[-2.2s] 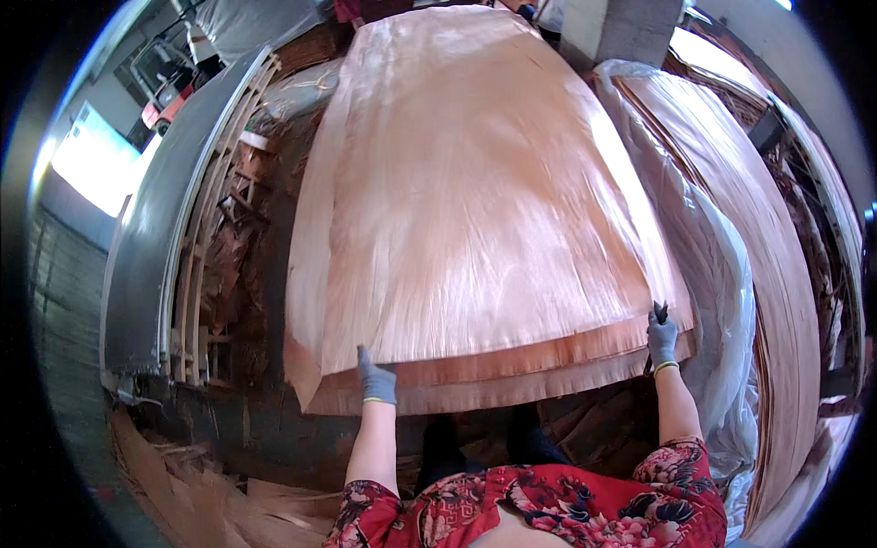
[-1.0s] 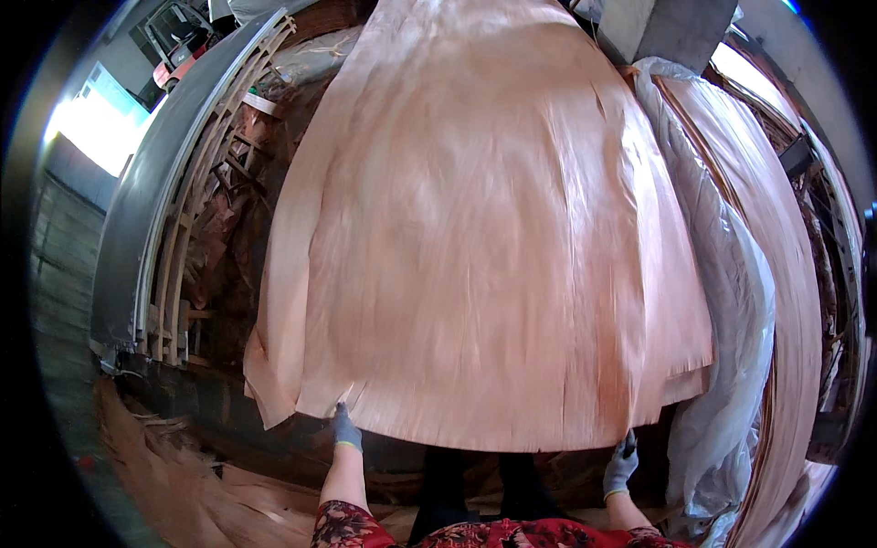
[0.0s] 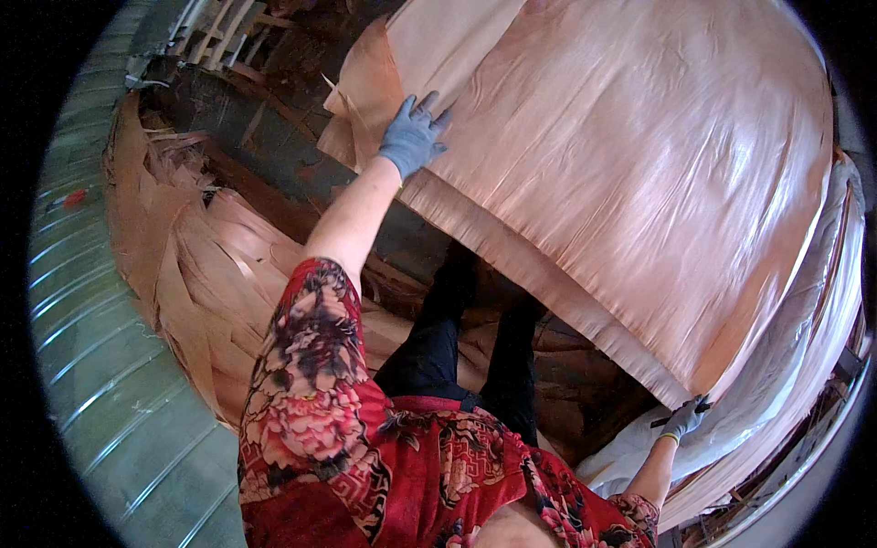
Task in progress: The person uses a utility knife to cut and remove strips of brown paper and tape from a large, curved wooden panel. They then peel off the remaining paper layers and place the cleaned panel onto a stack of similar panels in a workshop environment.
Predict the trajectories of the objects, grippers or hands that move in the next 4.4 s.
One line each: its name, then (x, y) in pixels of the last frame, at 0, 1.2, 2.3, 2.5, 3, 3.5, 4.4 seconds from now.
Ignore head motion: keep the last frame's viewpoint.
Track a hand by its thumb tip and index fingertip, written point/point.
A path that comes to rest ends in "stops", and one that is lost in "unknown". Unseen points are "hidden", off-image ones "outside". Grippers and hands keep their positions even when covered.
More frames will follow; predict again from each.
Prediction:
large pinkish veneer sheet: (637, 158) (610, 201) (696, 192) (718, 157) (680, 61) stops
dark utility knife: (689, 412) (681, 396) (663, 430) (652, 477) (649, 475) (691, 385) (426, 45)
long thin bamboo stick: hidden hidden (708, 375) (678, 444) (798, 294) (793, 252) hidden
left hand: (440, 140)/(438, 109) (431, 133)/(434, 134) (556, 279)/(590, 232) (553, 277)/(586, 228) (557, 299)/(572, 261) (341, 291)/(335, 275) (270, 308)/(268, 305)
right hand: (701, 395)/(700, 393) (679, 384)/(676, 383) (666, 429)/(670, 428) (656, 474)/(661, 471) (656, 469)/(655, 463) (692, 367)/(682, 370) outside/(418, 2)

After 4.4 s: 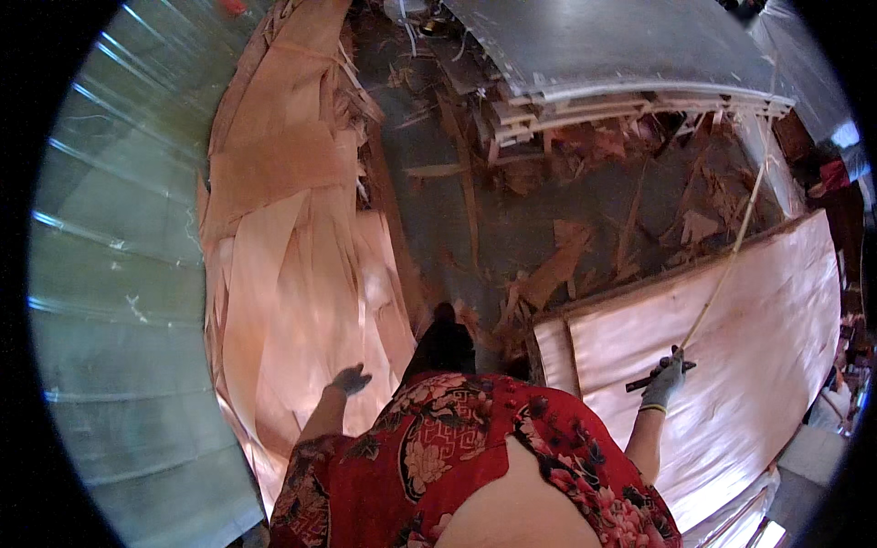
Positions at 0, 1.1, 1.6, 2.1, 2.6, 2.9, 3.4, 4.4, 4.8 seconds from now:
dark utility knife: (658, 377) (480, 37) (451, 13) outside outside outside outside outside outside
long thin bamboo stick: (744, 226) outside outside outside outside outside outside outside outside
left hand: (371, 379)/(359, 365) (302, 224)/(296, 231) (303, 77)/(300, 78) (279, 84)/(277, 88) (298, 37)/(299, 42) (306, 21)/(307, 21) (290, 41)/(290, 45) outside outside
right hand: (680, 349)/(672, 346) (492, 20)/(487, 23) outside/(458, 5) outside outside outside (453, 4)/(459, 5) outside outside

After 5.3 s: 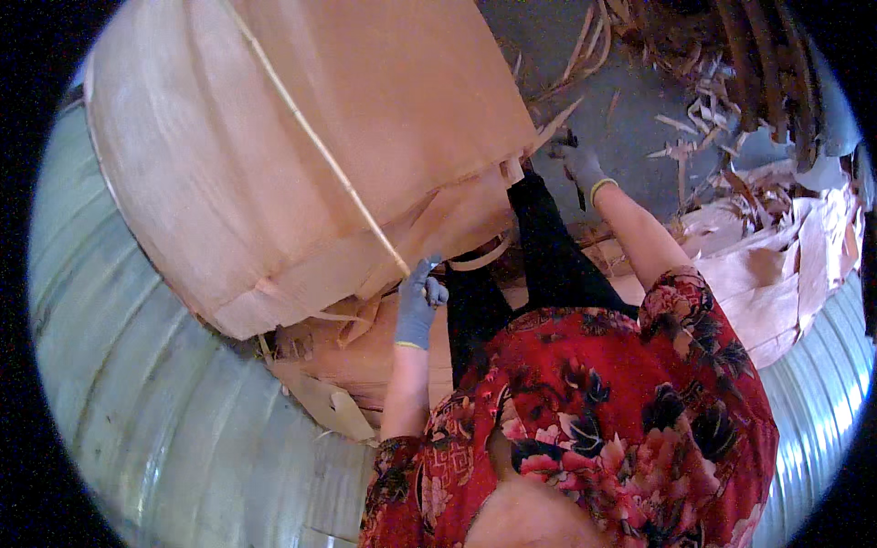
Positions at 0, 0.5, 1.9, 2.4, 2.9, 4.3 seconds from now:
dark utility knife: (574, 158) (550, 124) (255, 278) (299, 204) (555, 90) hidden
long thin bamboo stick: (312, 137) (282, 157) (255, 66) (394, 127) (598, 265) (840, 226)
large pale veneer sheet: (343, 103) (364, 124) (210, 170) (181, 273) (242, 196) hidden
left hand: (418, 260)/(436, 259) (392, 278)/(405, 278) (410, 244)/(416, 253) (433, 317)/(428, 298) (464, 300)/(465, 280) (642, 109)/(626, 82)
right hand: (553, 148)/(556, 146) (535, 136)/(541, 124) (266, 292)/(250, 269) (293, 228)/(287, 178) (519, 114)/(516, 93) unknown

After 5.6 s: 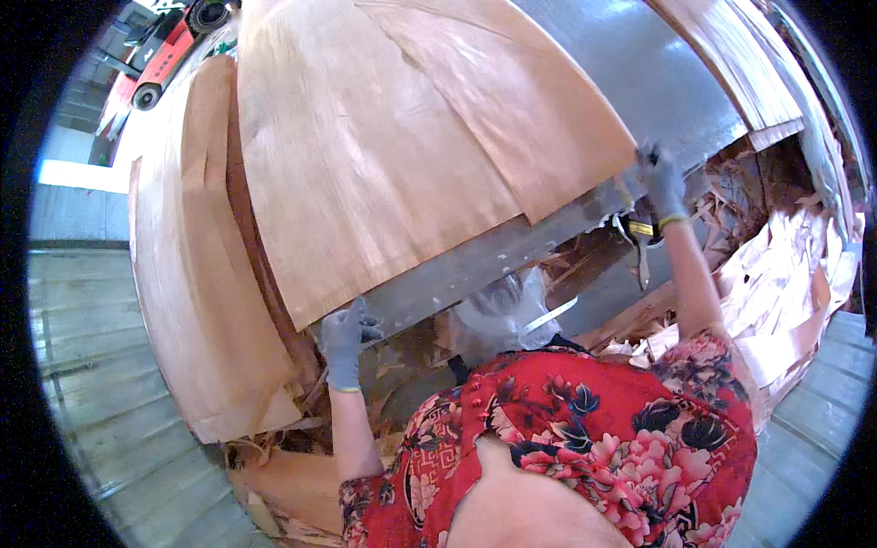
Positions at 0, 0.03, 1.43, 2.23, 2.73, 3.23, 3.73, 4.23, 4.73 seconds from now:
dark utility knife: (652, 155) (647, 168) (597, 229) (660, 169) (721, 199) (719, 133) (703, 100) (740, 149) (731, 98)
long thin bamboo stick: (619, 196) (614, 194) (583, 208) (676, 162) (663, 55) (683, 54) outside (676, 7) outside
large pale veneer sheet: (411, 137) (413, 136) (378, 91) (496, 15) (478, 75) (572, 59) (547, 18) (587, 35) (585, 9)
left hand: (365, 294)/(371, 305) (369, 296)/(372, 307) (453, 235)/(422, 201) unknown
right hand: (637, 152)/(651, 152) (635, 167)/(649, 166) (578, 218)/(577, 212) (654, 157)/(645, 159) (713, 192)/(712, 198) (710, 135)/(714, 138) (697, 100)/(695, 103) (733, 151)/(737, 149) (725, 99)/(729, 100)

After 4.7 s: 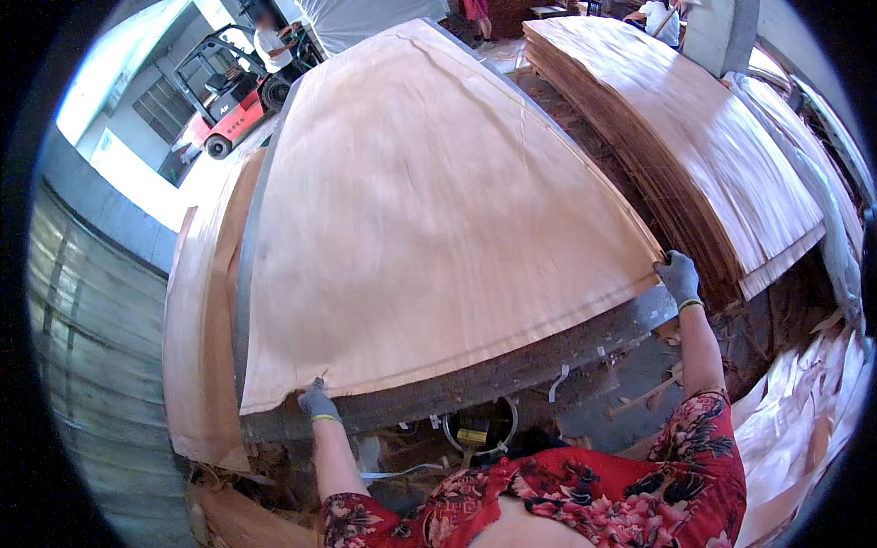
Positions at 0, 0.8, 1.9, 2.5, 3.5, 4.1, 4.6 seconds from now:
dark utility knife: (669, 259) (671, 283) (679, 286) (673, 297) (504, 293) (261, 375) (207, 476)
long thin bamboo stick: (562, 134) (574, 151) (572, 190) (503, 135) (393, 202) hidden hidden
large pale veneer sheet: (425, 212) (439, 231) (437, 312) (391, 244) (323, 248) stops
left hand: (318, 378)/(309, 384) (331, 402)/(321, 410) (334, 408)/(326, 413) (351, 398)/(319, 397) (331, 444)/(322, 421) outside outside
right hand: (658, 264)/(668, 261) (662, 287)/(670, 284) (668, 277)/(673, 283) (662, 299)/(669, 292) (489, 293)/(500, 295) (257, 378)/(261, 375) (208, 481)/(212, 480)

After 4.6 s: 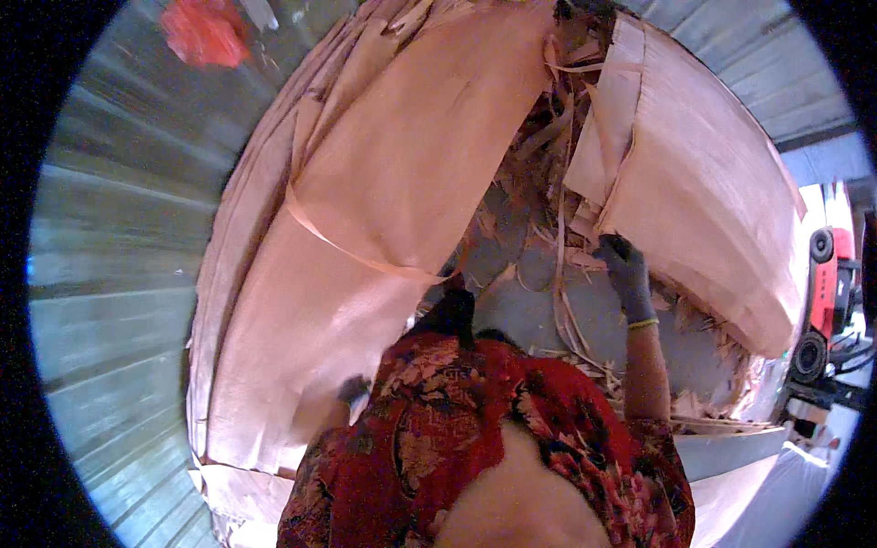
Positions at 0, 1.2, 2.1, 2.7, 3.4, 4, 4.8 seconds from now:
dark utility knife: (612, 248) (453, 129) (426, 136) (392, 105) (428, 106) (442, 93) (423, 51)
bunch of long veneer offcuts: (370, 226) (400, 258) (380, 249) (358, 233) (378, 222) (348, 256) (328, 226)
left hand: (366, 378)/(360, 371) (396, 322)/(395, 327) (323, 325)/(324, 315) (276, 318)/(283, 312) (271, 325)/(280, 314) (278, 323)/(281, 317) (223, 310)/(229, 311)
right hand: (604, 244)/(601, 240) (428, 118)/(426, 123) (407, 117)/(411, 124) (369, 93)/(371, 95) (417, 76)/(424, 88) (423, 80)/(423, 88) (410, 49)/(409, 48)

